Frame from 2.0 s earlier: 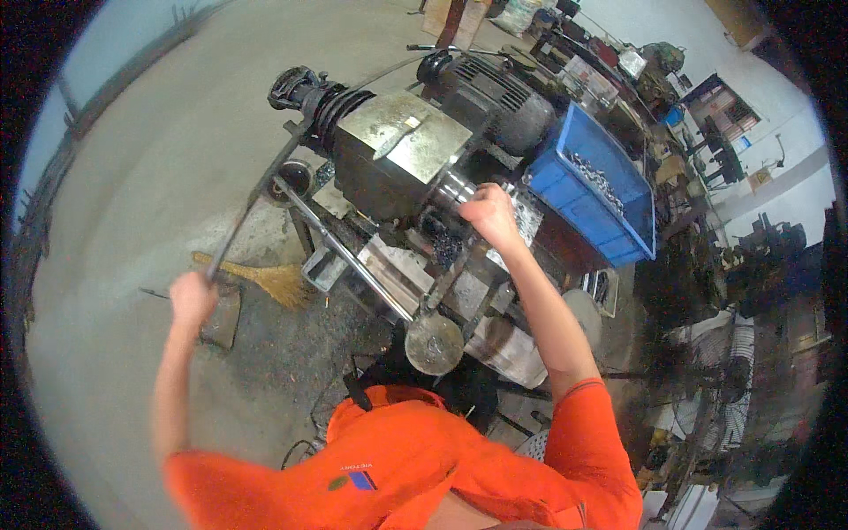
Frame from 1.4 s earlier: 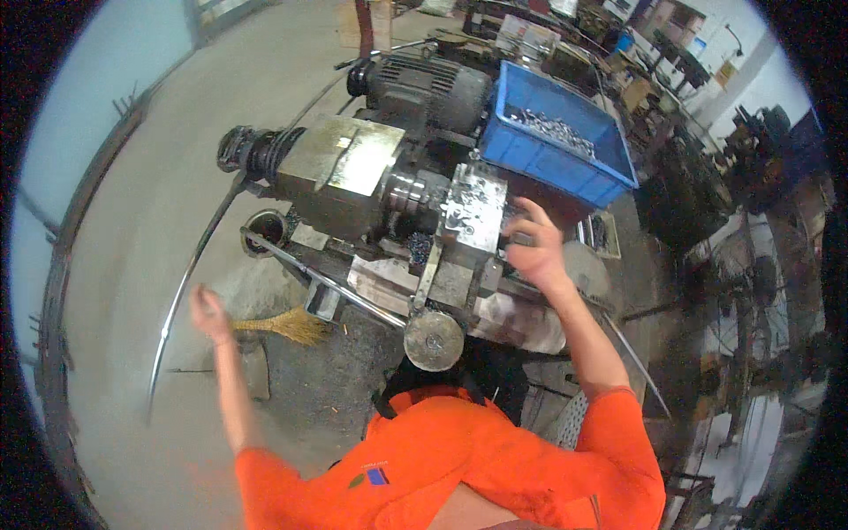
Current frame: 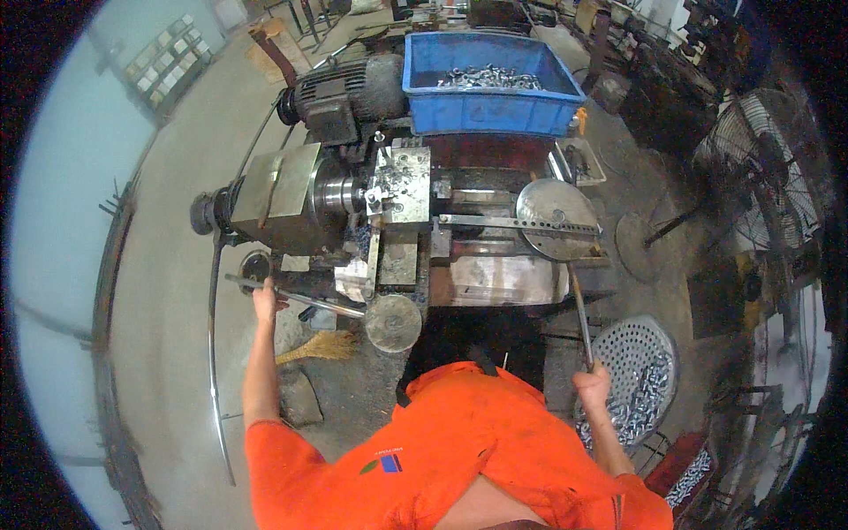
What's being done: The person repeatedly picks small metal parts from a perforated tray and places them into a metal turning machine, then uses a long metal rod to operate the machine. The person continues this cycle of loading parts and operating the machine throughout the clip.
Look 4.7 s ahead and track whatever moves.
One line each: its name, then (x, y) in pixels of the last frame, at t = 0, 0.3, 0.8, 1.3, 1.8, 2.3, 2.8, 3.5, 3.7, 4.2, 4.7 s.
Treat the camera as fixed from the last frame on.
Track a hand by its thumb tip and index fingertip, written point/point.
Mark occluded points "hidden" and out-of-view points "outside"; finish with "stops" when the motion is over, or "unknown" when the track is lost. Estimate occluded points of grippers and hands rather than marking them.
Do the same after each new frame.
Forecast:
long curved metal lever rod: (212, 307) (212, 307) (212, 307) (212, 307) (212, 307) (217, 314) (212, 316) (236, 294) (237, 286) (214, 281) (221, 277)
steel feed lever with large disc: (583, 322) (589, 320) (651, 287) stops
small shiny metal part: (362, 196) (362, 196) (362, 196) (362, 196) (362, 196) (362, 196) (354, 194) (434, 67) hidden hidden hidden
left hand: (268, 277)/(275, 283) (265, 279)/(275, 293) (267, 290)/(276, 294) (331, 319)/(317, 320) (302, 332)/(295, 325) (221, 361)/(212, 364) (211, 357)/(208, 366) (247, 341)/(246, 336) (242, 326)/(243, 324) (227, 317)/(233, 318) (235, 325)/(237, 327)
right hand: (579, 374)/(587, 371) (594, 366)/(606, 352) (625, 296)/(645, 272) (574, 332)/(579, 318) (493, 236)/(489, 214) (391, 162)/(388, 151) (363, 209)/(362, 203) (448, 110)/(437, 81) (542, 157)/(535, 126) (618, 411)/(620, 410) (613, 422)/(616, 413)

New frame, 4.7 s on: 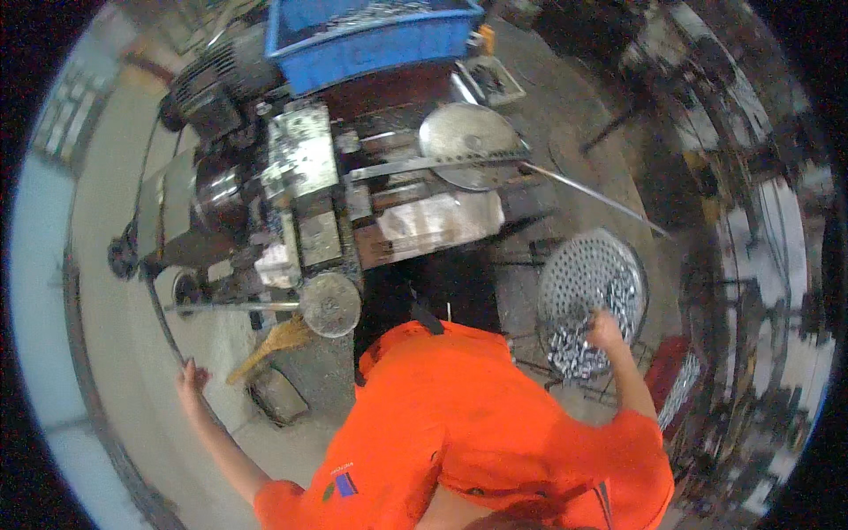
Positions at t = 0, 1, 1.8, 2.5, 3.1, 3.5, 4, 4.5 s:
long curved metal lever rod: (159, 315) (168, 332) (175, 346) (149, 348) (159, 353) stops
steel feed lever with large disc: (596, 196) (596, 196) (596, 196) (596, 196) (596, 196) (593, 213) (531, 243) (551, 227)
small shiny metal part: (591, 322) (482, 183) (249, 176) stops
left hand: (188, 360)/(191, 360) (195, 358)/(196, 356) (222, 399)/(216, 404) (167, 385)/(162, 384) (249, 321)/(244, 314) (193, 301)/(206, 307) (202, 296)/(216, 303) (203, 299)/(213, 309)
right hand: (589, 335)/(590, 326) (504, 193)/(490, 197) (257, 184)/(263, 176) (284, 183)/(280, 171) (573, 185)/(575, 168) (604, 229)/(612, 226) (545, 302)/(545, 296) (579, 268)/(584, 261)

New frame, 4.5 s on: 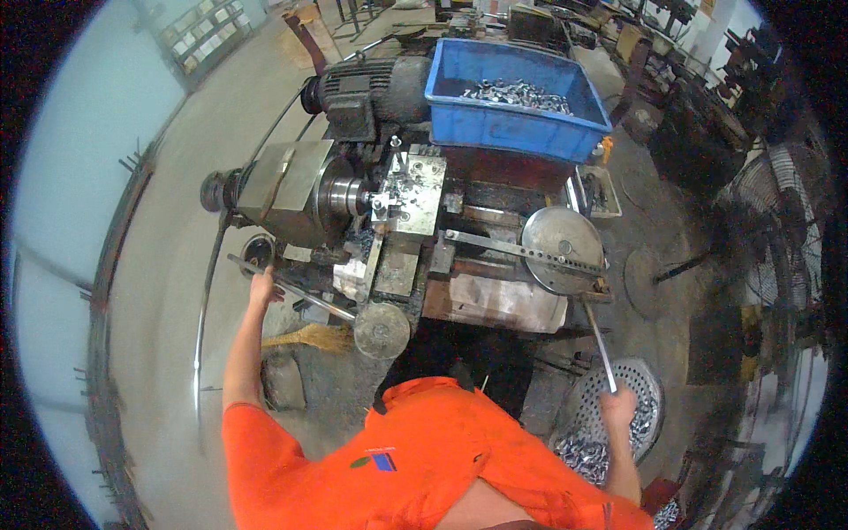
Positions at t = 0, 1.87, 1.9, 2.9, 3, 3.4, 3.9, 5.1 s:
long curved metal lever rod: (207, 285) (213, 282) (213, 283) (229, 277) (232, 269) (230, 256) (218, 268) (223, 268)
steel feed lever with large disc: (600, 347) (658, 335) stops
small shiny metal part: (368, 199) (354, 194) (354, 194) (420, 128) (470, 71) hidden hidden hidden
left hand: (272, 263)/(276, 276) (208, 341)/(197, 341) (206, 341)/(197, 343) (242, 322)/(246, 317) (243, 313)/(246, 306) (232, 310)/(239, 306) (224, 300)/(231, 301) (226, 305)/(234, 302)
right hand: (608, 393)/(616, 388) (361, 211)/(370, 200) (362, 211)/(370, 200) (430, 150)/(438, 135) (470, 116)/(474, 95) (611, 272)/(617, 251) (571, 447)/(573, 444) (569, 428)/(572, 421)

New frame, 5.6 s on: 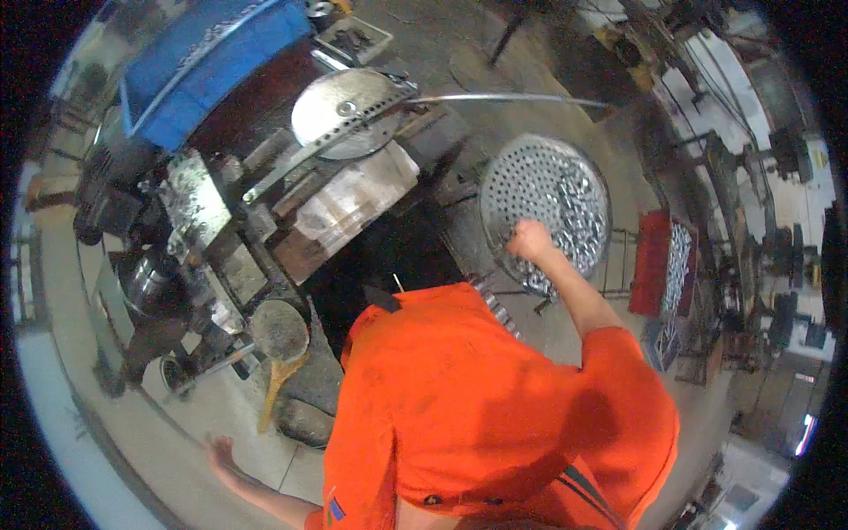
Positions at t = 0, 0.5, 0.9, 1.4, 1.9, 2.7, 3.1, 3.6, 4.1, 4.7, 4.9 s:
steel feed lever with large disc: (510, 97) (510, 97) (510, 97) (510, 97) (510, 97) (510, 97) (510, 97) (510, 97) (520, 100) (459, 181) (456, 185)
small shiny metal part: (511, 238) (311, 181) (178, 233) (170, 239) (167, 238) (169, 233) (175, 242) stops
left hand: (202, 432)/(206, 426) (216, 430)/(216, 428) (252, 452)/(249, 460) (240, 449)/(238, 455) (226, 470)/(223, 472) (209, 476)/(207, 478) (219, 466)/(216, 471) (253, 358)/(242, 358) (214, 379)/(211, 375) (187, 361)/(198, 362) (187, 361)/(198, 362)
right hand: (516, 244)/(521, 240) (340, 195)/(321, 192) (191, 241)/(186, 236) (172, 253)/(176, 240) (167, 251)/(172, 238) (166, 246)/(171, 235) (249, 167)/(238, 160) (445, 134)/(437, 124) (529, 115)/(529, 97) (498, 220)/(500, 217) (494, 230)/(496, 227)

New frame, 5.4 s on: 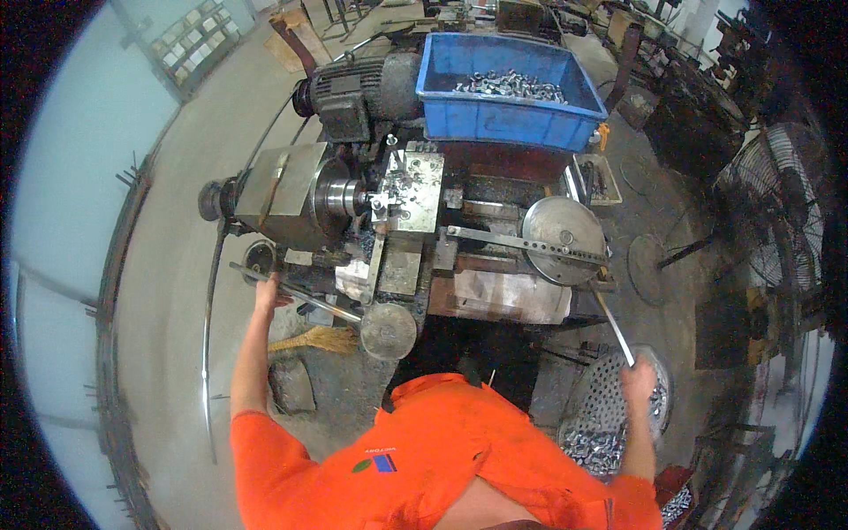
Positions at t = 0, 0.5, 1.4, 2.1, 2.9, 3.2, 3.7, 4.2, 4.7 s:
long curved metal lever rod: (209, 294) (209, 294) (209, 294) (211, 294) (239, 279) (237, 279) (237, 268) (218, 266) hidden
steel feed lever with large disc: (617, 334) (645, 333) stops
small shiny metal part: (367, 197) (367, 197) (367, 197) (371, 190) (366, 192) (405, 155) hidden hidden hidden
left hand: (278, 270)/(284, 281) (302, 303)/(293, 301) (302, 322)/(298, 315) (203, 337)/(205, 342) (248, 350)/(239, 354) (246, 355)/(238, 350) (243, 315)/(247, 313) (228, 305)/(235, 304) unknown
right hand: (624, 367)/(636, 360) (611, 349)/(632, 325) (549, 251)/(544, 232) (374, 204)/(377, 197) (373, 210)/(379, 201) (408, 169)/(414, 159) (613, 209)/(612, 181) (623, 427)/(625, 424) (583, 457)/(586, 457)

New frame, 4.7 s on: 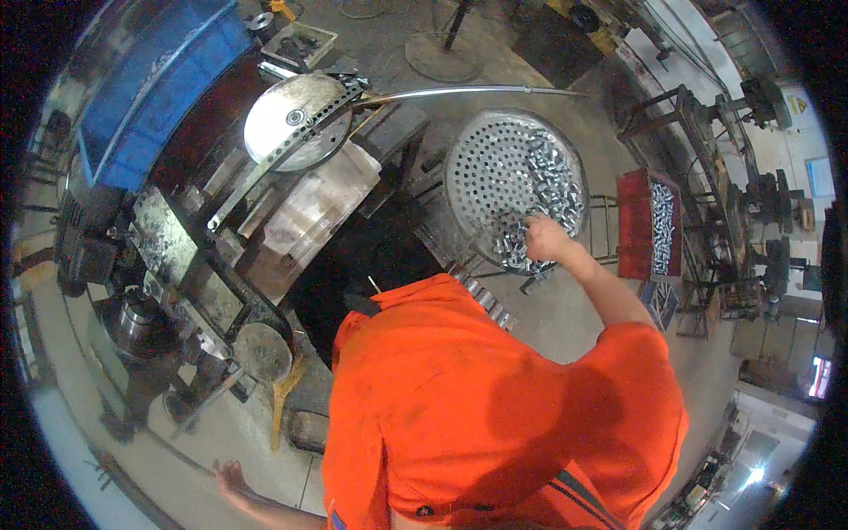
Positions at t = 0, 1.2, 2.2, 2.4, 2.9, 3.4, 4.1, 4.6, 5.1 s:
long curved metal lever rod: hidden (179, 451) (201, 462) (202, 460) (194, 480) stops
steel feed lever with large disc: (473, 89) (473, 89) (473, 89) (473, 89) (473, 89) (473, 89) (462, 111) (417, 171) (430, 142)
sliding steel tool block: (164, 236) (164, 236) (164, 236) (164, 236) (164, 236) (164, 236) (183, 218) (176, 227) (174, 237)
small shiny metal part: (527, 223) (488, 177) (143, 294) stops
right hand: (531, 243)/(533, 241) (508, 185)/(492, 182) (154, 296)/(154, 288) (150, 296)/(150, 282) (153, 296)/(150, 286) (325, 122)/(308, 118) (493, 125)/(503, 114) (470, 215)/(469, 213) (488, 166)/(490, 153)

